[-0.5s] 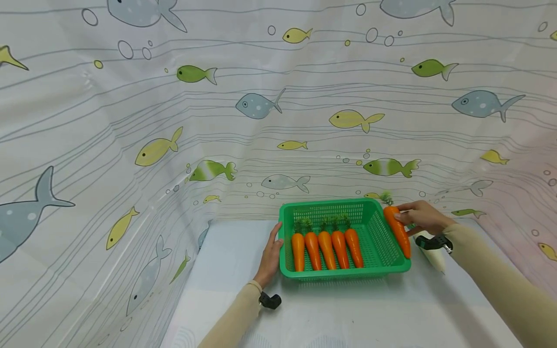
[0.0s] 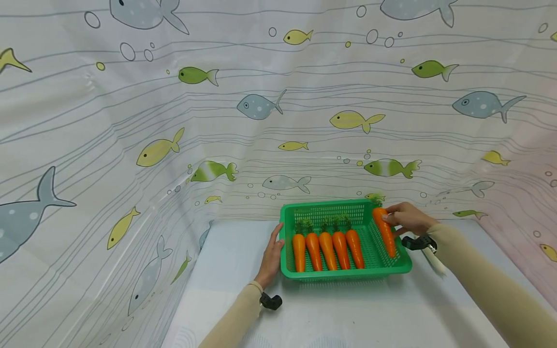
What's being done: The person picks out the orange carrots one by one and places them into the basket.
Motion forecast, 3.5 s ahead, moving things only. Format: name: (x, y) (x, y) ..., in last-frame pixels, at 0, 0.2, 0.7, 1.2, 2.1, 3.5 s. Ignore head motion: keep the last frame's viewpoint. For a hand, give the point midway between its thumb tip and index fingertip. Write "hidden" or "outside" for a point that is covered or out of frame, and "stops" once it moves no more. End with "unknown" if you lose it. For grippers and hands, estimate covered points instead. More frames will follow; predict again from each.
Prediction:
orange carrot: (385, 230) (380, 233) (372, 243) (369, 245) stops
right hand: (378, 217) (374, 219) (365, 230) (362, 238) stops

